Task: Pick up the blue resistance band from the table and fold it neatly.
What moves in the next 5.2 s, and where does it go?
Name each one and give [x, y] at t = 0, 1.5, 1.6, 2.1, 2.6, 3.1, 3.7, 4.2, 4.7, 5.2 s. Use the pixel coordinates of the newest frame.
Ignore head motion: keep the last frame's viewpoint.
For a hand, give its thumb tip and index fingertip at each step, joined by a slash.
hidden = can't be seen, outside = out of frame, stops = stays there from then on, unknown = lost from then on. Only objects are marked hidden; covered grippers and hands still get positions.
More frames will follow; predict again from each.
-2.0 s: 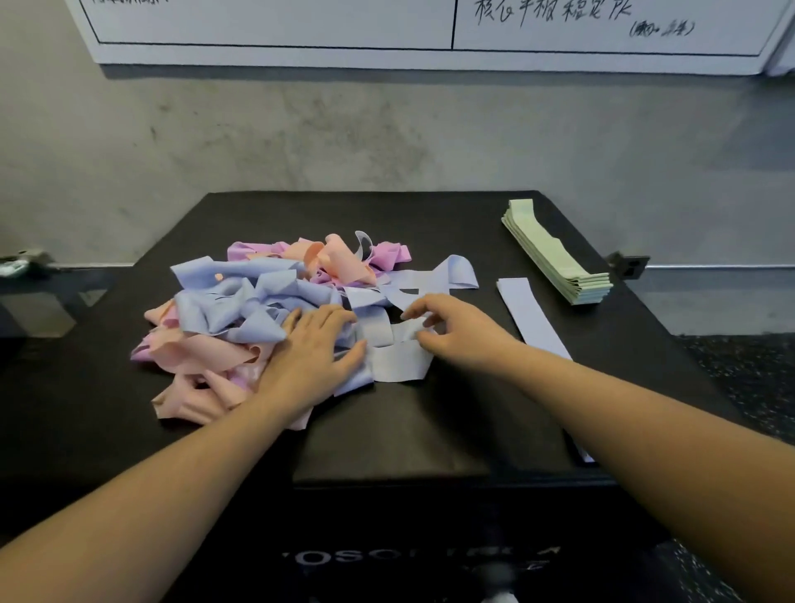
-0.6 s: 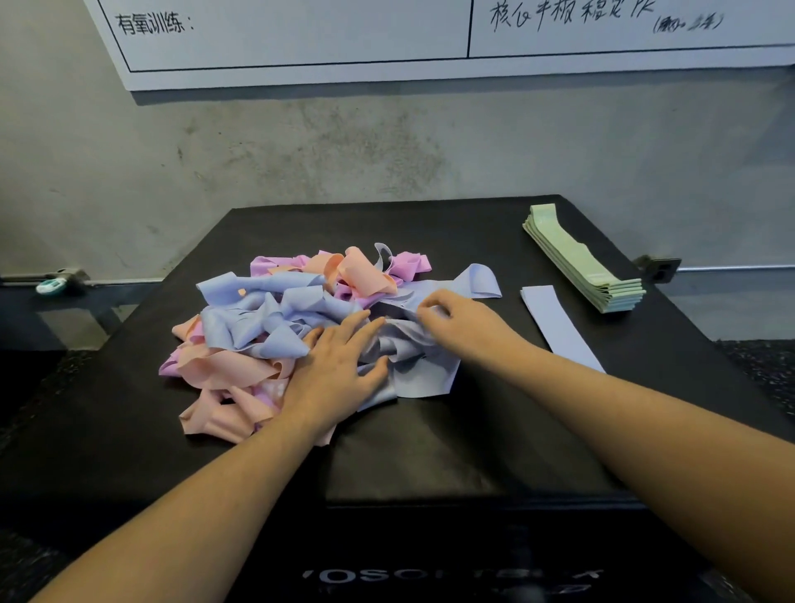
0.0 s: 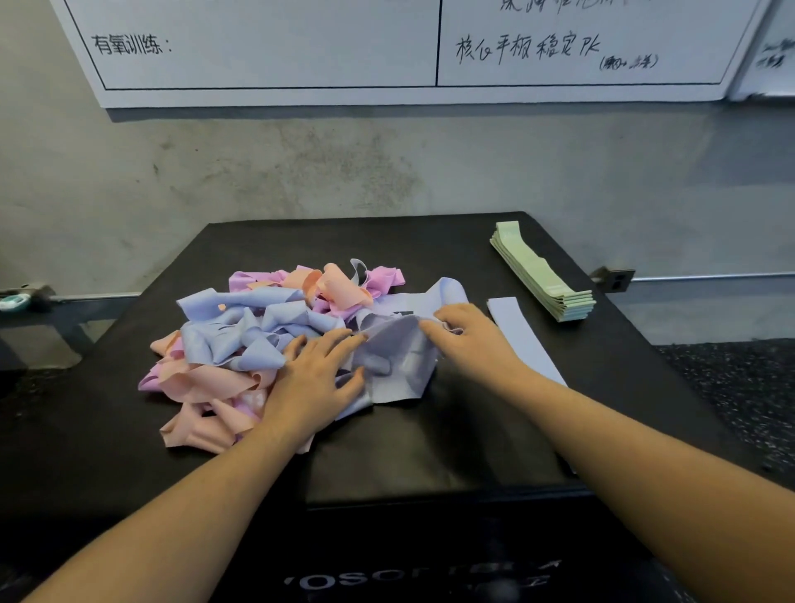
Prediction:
blue resistance band: [400, 338] [593, 406] [600, 397] [589, 491] [764, 577] [642, 364] [643, 386] [620, 371] [585, 357] [561, 375]
left hand: [358, 370]/[359, 340] [568, 407]/[568, 348] [555, 383]/[572, 366] [569, 361]/[587, 373] [700, 317]/[676, 339] [613, 296]/[639, 301] [565, 275]/[549, 270] [541, 276]/[534, 269] [524, 295]/[514, 281] [507, 310]/[501, 288]
right hand: [424, 322]/[447, 347] [613, 316]/[580, 325] [615, 330]/[592, 319] [641, 387]/[602, 372] [703, 290]/[676, 283] [674, 363]/[715, 271] [677, 457]/[677, 375] [721, 495]/[672, 462] [651, 441]/[623, 426] [596, 450]/[586, 441]

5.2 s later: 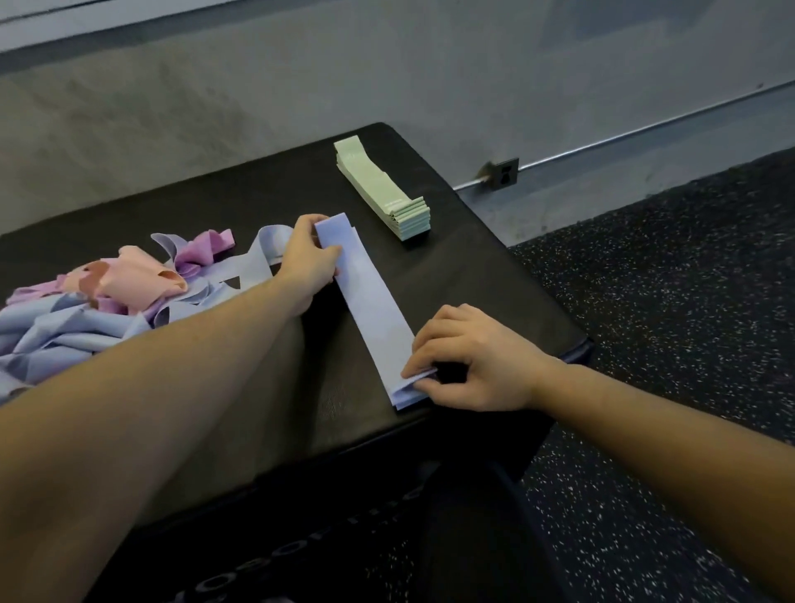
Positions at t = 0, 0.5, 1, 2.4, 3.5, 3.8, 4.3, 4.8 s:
blue resistance band: [374, 308] [378, 316] [374, 315] [350, 350] stops
blue resistance band: [255, 257] [255, 257] [255, 257] [255, 257] [239, 298] [222, 295] [211, 304] [215, 330]
pink resistance band: [202, 249] [202, 249] [202, 249] [202, 249] [140, 272] [42, 315] hidden hidden
left hand: [336, 246]/[326, 222] [333, 253]/[335, 223] [319, 249]/[325, 235] [163, 351]/[192, 353] [184, 366]/[198, 336] [181, 326]/[192, 325] [151, 282]/[167, 268] [104, 240]/[95, 242]
right hand: [415, 380]/[406, 373] [412, 395]/[410, 386] [411, 388]/[404, 361] [251, 301]/[233, 290] [238, 295]/[213, 294] [217, 265]/[201, 263] [169, 247]/[133, 239] [193, 258]/[180, 251]

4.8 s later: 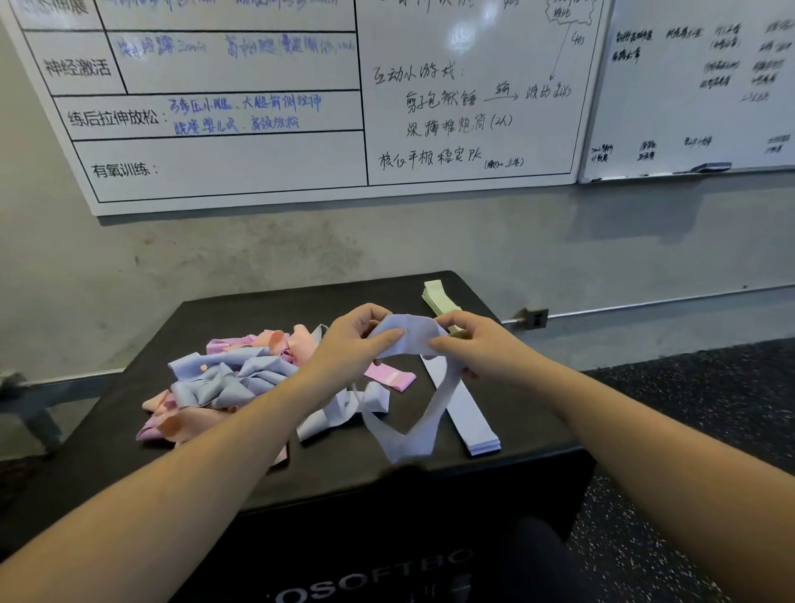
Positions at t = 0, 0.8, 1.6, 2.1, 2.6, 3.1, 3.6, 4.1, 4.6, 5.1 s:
blue resistance band: [416, 373] [417, 395] [453, 423] [474, 415] [438, 385] [443, 404] [461, 400] [471, 379] [461, 386] [461, 392]
left hand: [402, 328]/[399, 328] [416, 323]/[422, 322] [443, 342]/[460, 346] [421, 307]/[437, 309] [363, 296]/[373, 296] [363, 327]/[360, 324] [393, 324]/[388, 320] [419, 322]/[421, 316] [424, 335]/[427, 329] [422, 345]/[425, 337]
right hand: [432, 340]/[424, 337] [448, 348]/[447, 349] [460, 341]/[474, 339] [478, 417]/[508, 447] [510, 453]/[513, 424] [562, 508]/[512, 481] [538, 494]/[513, 475] [530, 448]/[517, 435] [489, 440]/[480, 436] [486, 439]/[477, 435]

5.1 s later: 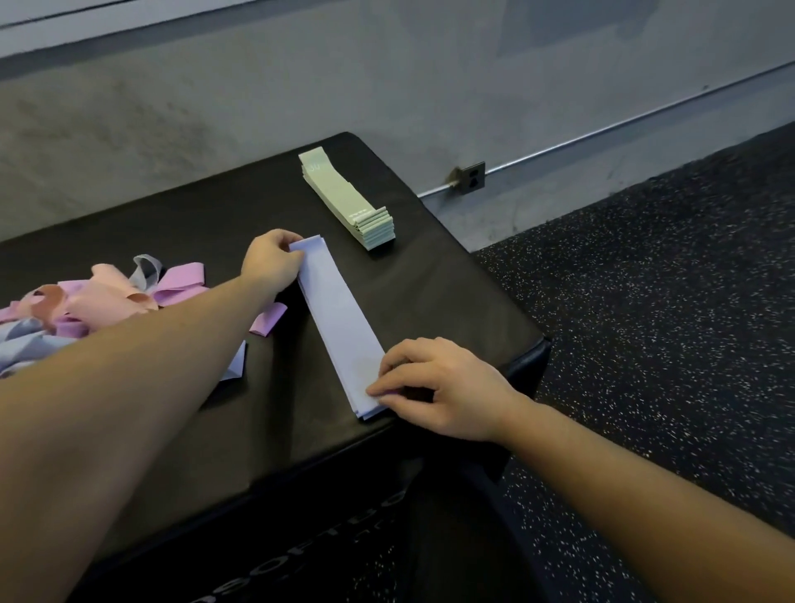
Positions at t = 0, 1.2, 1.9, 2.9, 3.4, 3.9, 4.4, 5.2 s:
blue resistance band: [339, 323] [297, 403] stops
blue resistance band: [236, 363] [236, 363] [202, 377] [225, 314] [235, 321] [244, 362] [212, 424] [154, 334]
left hand: [295, 253]/[300, 240] [167, 364]/[178, 350] [132, 376]/[155, 370] [144, 385]/[150, 370] [125, 345]/[166, 339] [85, 305]/[122, 265] [96, 430]/[85, 453] outside
right hand: [383, 389]/[371, 383] [350, 343]/[332, 343] [202, 383]/[167, 358] [201, 293]/[210, 284] [170, 285]/[166, 279] [131, 334]/[155, 289] [59, 458]/[1, 342] [97, 303]/[131, 281]

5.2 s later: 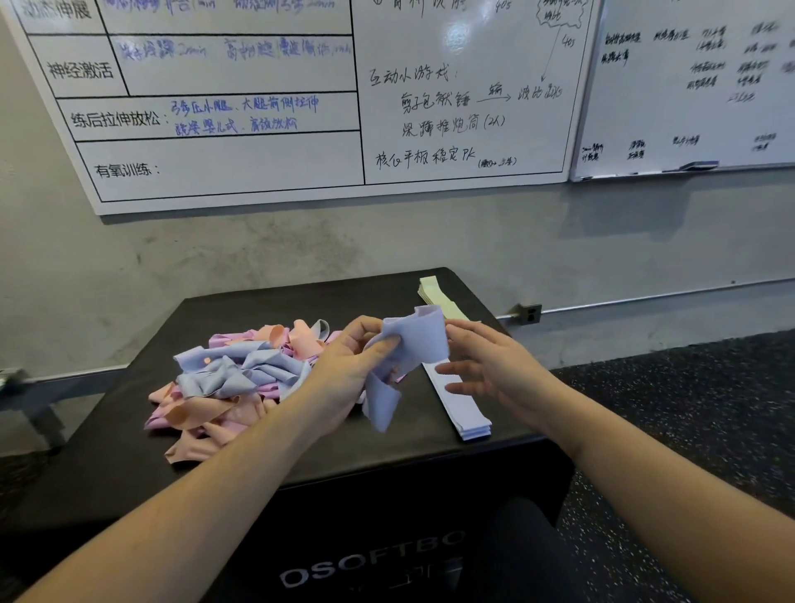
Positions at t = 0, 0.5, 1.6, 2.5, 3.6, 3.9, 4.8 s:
blue resistance band: [400, 354] [412, 374] [438, 380] [441, 391] [415, 378] [413, 381] [410, 373]
left hand: [393, 337]/[393, 337] [417, 375]/[398, 352] [419, 330]/[436, 324] [412, 340]/[431, 349] [379, 353]/[395, 356] [373, 349]/[393, 352] [358, 354]/[361, 363]
right hand: [444, 331]/[436, 328] [464, 343]/[464, 337] [446, 353]/[455, 332] [439, 383]/[453, 381] [471, 385]/[492, 393] [482, 380]/[500, 389] [489, 422]/[465, 381]

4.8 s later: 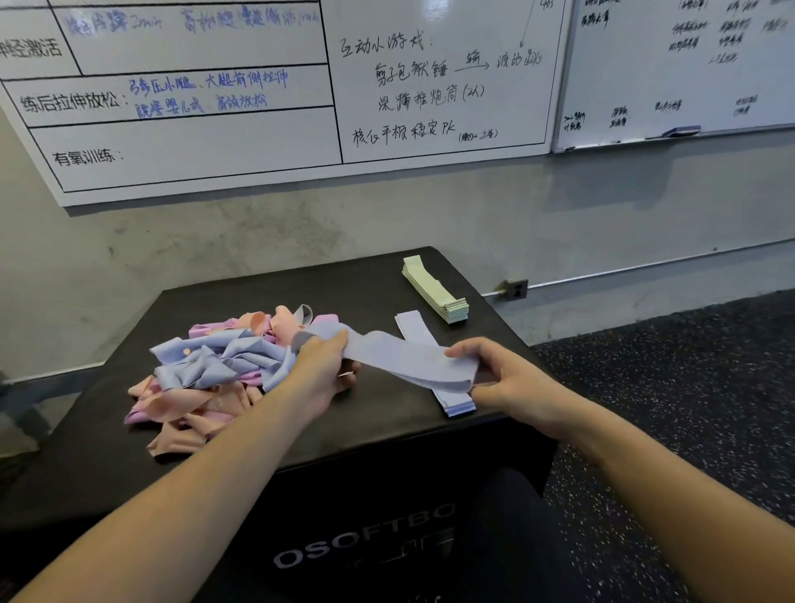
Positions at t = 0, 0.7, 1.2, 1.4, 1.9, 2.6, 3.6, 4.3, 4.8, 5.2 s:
blue resistance band: [390, 353] [415, 340] [435, 337] [431, 354] [432, 365] [422, 347] stops
blue resistance band: hidden hidden hidden hidden [270, 352] [270, 352] [270, 352] [270, 352] [258, 356] [290, 329]
left hand: [337, 337]/[340, 345] [376, 322]/[376, 320] [408, 313]/[405, 304] [405, 315]/[406, 303] [400, 320]/[405, 308] [396, 323]/[401, 319] [253, 420]/[265, 419] [246, 390]/[250, 373] [249, 390]/[249, 391] [264, 359]/[246, 332]
right hand: [470, 397]/[444, 357] [482, 377]/[474, 365] [479, 371]/[473, 369] [460, 389]/[456, 386] [458, 405]/[454, 402] [458, 390]/[458, 375] [374, 386]/[367, 382] [301, 385]/[290, 373] [288, 360]/[287, 360] [312, 312]/[312, 312]

